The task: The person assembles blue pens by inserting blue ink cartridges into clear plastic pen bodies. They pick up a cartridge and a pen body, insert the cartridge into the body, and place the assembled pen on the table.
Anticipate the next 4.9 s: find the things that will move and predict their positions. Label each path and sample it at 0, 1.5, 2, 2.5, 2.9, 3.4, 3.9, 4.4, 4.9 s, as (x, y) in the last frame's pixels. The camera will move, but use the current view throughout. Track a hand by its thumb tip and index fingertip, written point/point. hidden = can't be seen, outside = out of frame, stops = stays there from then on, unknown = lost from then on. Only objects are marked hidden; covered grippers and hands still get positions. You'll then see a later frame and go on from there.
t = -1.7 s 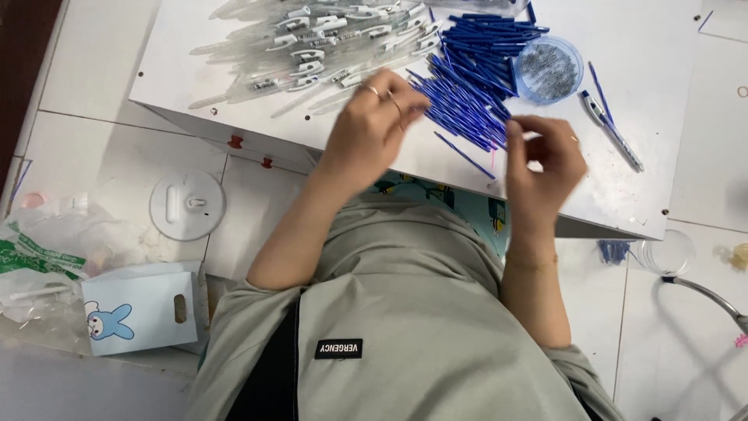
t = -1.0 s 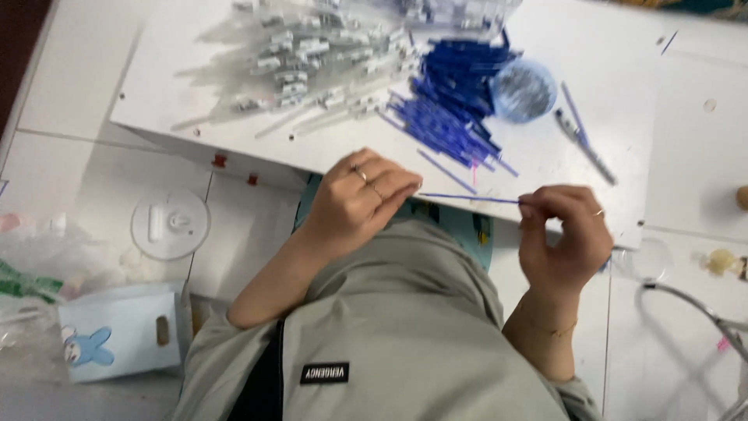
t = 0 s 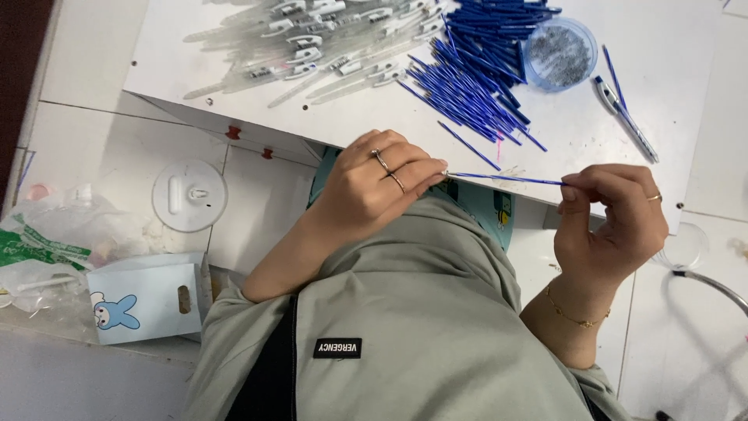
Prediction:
thin blue ink cartridge: (505, 178) (435, 137) (429, 133) (424, 129) (420, 131) (421, 129) (425, 131) (437, 141) (455, 156)
dark blue plastic pen tube: hidden hidden hidden hidden hidden hidden (509, 54) (516, 129) (512, 159)
left hand: (445, 170)/(442, 164) (402, 136)/(398, 149) (397, 135)/(393, 145) (389, 134)/(391, 142) (394, 137)/(391, 142) (395, 137)/(388, 140) (396, 139)/(395, 141) (412, 144)/(411, 148) (425, 153)/(425, 158)
right hand: (577, 173)/(576, 182) (553, 65)/(547, 51) (551, 60)/(548, 53) (501, 85)/(494, 62) (500, 78)/(494, 77) (503, 69)/(501, 67) (505, 65)/(508, 72) (491, 122)/(495, 119) (491, 152)/(482, 145)

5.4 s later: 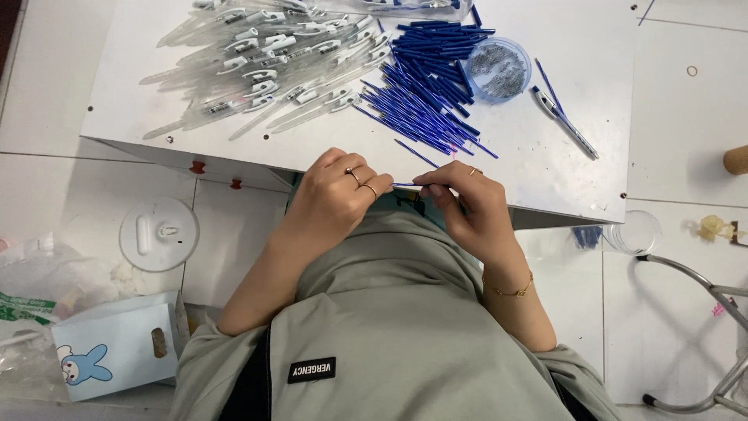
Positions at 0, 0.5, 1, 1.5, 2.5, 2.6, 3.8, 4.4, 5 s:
thin blue ink cartridge: (407, 185) (464, 148) (463, 148) (460, 151) (475, 168) (475, 170) (460, 185) (432, 196) hidden
dark blue plastic pen tube: (446, 189) (495, 158) (498, 160) (496, 162) (519, 184) (520, 186) (506, 191) (478, 206) hidden
clear pen body with white clip: hidden (312, 111) (312, 111) (308, 119) (340, 149) (340, 150) (359, 170) (406, 192) hidden
left hand: (392, 177)/(387, 182) (299, 120)/(287, 115) (309, 125)/(309, 106) (300, 113)/(297, 112) (341, 132)/(345, 131) (340, 133)/(345, 130) (354, 159)/(368, 161) (414, 188)/(421, 190) unknown
right hand: (432, 180)/(418, 181) (484, 154)/(475, 146) (488, 153)/(479, 151) (483, 155)/(474, 153) (501, 172)/(496, 172) (500, 173)/(494, 174) (480, 184)/(476, 186) (471, 189)/(447, 183) (493, 150)/(529, 112)

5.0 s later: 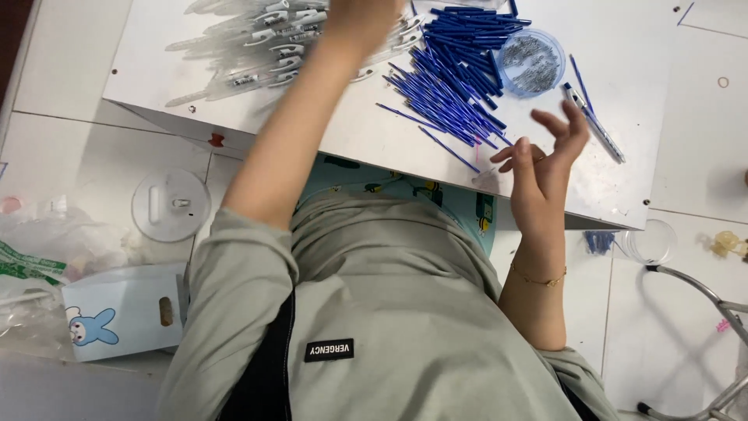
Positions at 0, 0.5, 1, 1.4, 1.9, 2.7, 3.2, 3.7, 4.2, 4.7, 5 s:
right hand: (522, 141)/(564, 105) (478, 196)/(495, 143) (547, 166)/(543, 144) (543, 184)/(539, 153) (548, 190)/(541, 159) (685, 133)/(716, 123) (663, 121)/(656, 134) (641, 137)/(638, 143) (615, 143)/(627, 139) (625, 69)/(680, 24) (441, 75)/(444, 62)

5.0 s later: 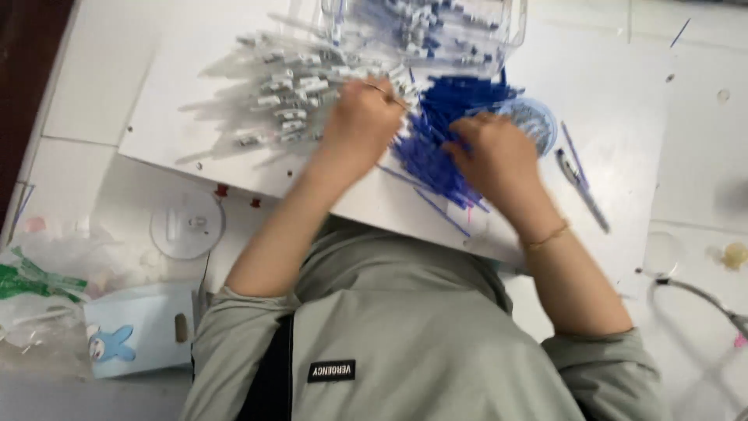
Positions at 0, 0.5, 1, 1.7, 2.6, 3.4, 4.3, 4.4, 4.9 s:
thin blue ink cartridge: hidden hidden hidden (458, 87) (538, 56) (514, 39) (507, 56) (510, 53) (503, 62)
left hand: (400, 118)/(402, 116) (427, 101)/(422, 108) (419, 113)/(423, 106) (441, 87)/(442, 84) (388, 145)/(377, 142) (466, 56)/(477, 41) (467, 74)/(472, 69) (466, 74)/(472, 70) (472, 80)/(479, 74)
right hand: (449, 148)/(453, 135) (444, 123)/(448, 116) (437, 129)/(442, 118) (475, 87)/(471, 91) (585, 37)/(577, 52) (573, 21)/(556, 35) (565, 31)/(546, 48) (568, 30)/(550, 46) (555, 34)/(539, 51)

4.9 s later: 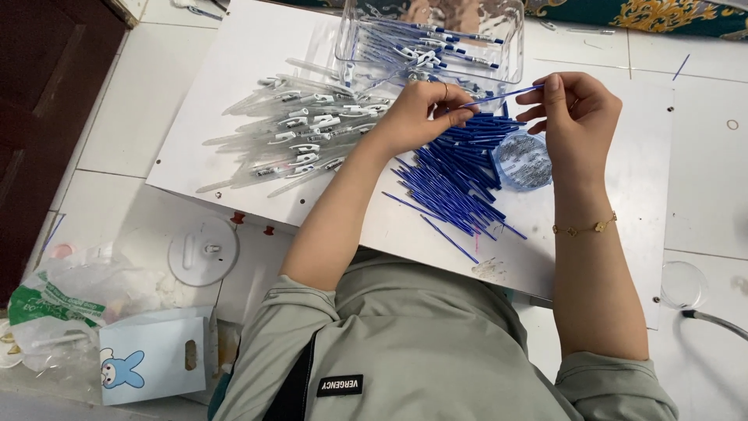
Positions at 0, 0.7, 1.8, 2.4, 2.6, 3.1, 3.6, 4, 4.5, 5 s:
thin blue ink cartridge: (500, 97) (520, 88) (496, 105) (486, 94) (485, 95) (483, 89) (483, 96) (486, 100) (483, 113) (485, 115)
dark blue plastic pen tube: hidden hidden hidden hidden (470, 157) (530, 91) (547, 89) (544, 101) (528, 111) (521, 117)
left hand: (472, 114)/(479, 108) (471, 106)/(481, 104) (471, 111)/(477, 108) (456, 105)/(455, 107) (455, 105)/(456, 107) (453, 102)/(454, 102) (453, 107)/(457, 107) (456, 110)/(457, 110) (457, 116)/(459, 115) (461, 108)/(465, 102)
right hand: (548, 72)/(535, 87) (571, 65)/(555, 80) (520, 89)/(517, 93) (465, 164)/(470, 156) (466, 155)/(468, 155) (546, 102)/(520, 82) (523, 88)/(529, 85) (513, 93)/(517, 92) (496, 110)/(501, 113) (491, 114)/(492, 118)

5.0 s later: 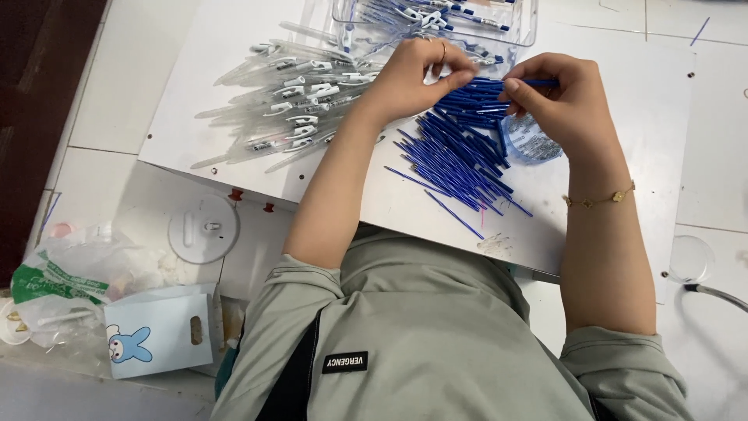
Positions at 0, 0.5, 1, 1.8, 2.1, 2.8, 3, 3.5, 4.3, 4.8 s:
thin blue ink cartridge: (498, 82) (514, 55) (501, 62) (504, 72) (504, 75) (450, 118) (445, 137) (440, 135) hidden hidden
dark blue plastic pen tube: (538, 83) (564, 70) (553, 74) (558, 75) (558, 77) (525, 100) hidden hidden hidden hidden
clear pen body with white clip: hidden (381, 129) (385, 113) (402, 102) (404, 102) (446, 119) (453, 132) (450, 134) (408, 25) (433, 19)
left hand: (472, 74)/(476, 67) (364, 129)/(359, 119) (366, 130)/(362, 126) (346, 113)/(347, 103) (346, 113)/(349, 105) (389, 134)/(392, 127) (414, 150)/(417, 143) (404, 145)/(406, 141) (376, 37)/(373, 22) (379, 114)/(378, 106)
right hand: (504, 81)/(505, 85) (532, 59)/(530, 68) (520, 67)/(522, 73) (524, 73)/(526, 77) (524, 75)/(525, 82) (494, 90)/(499, 106) (490, 89)/(476, 99) (490, 98)/(461, 99) (585, 33)/(565, 35) (466, 142)/(465, 123)

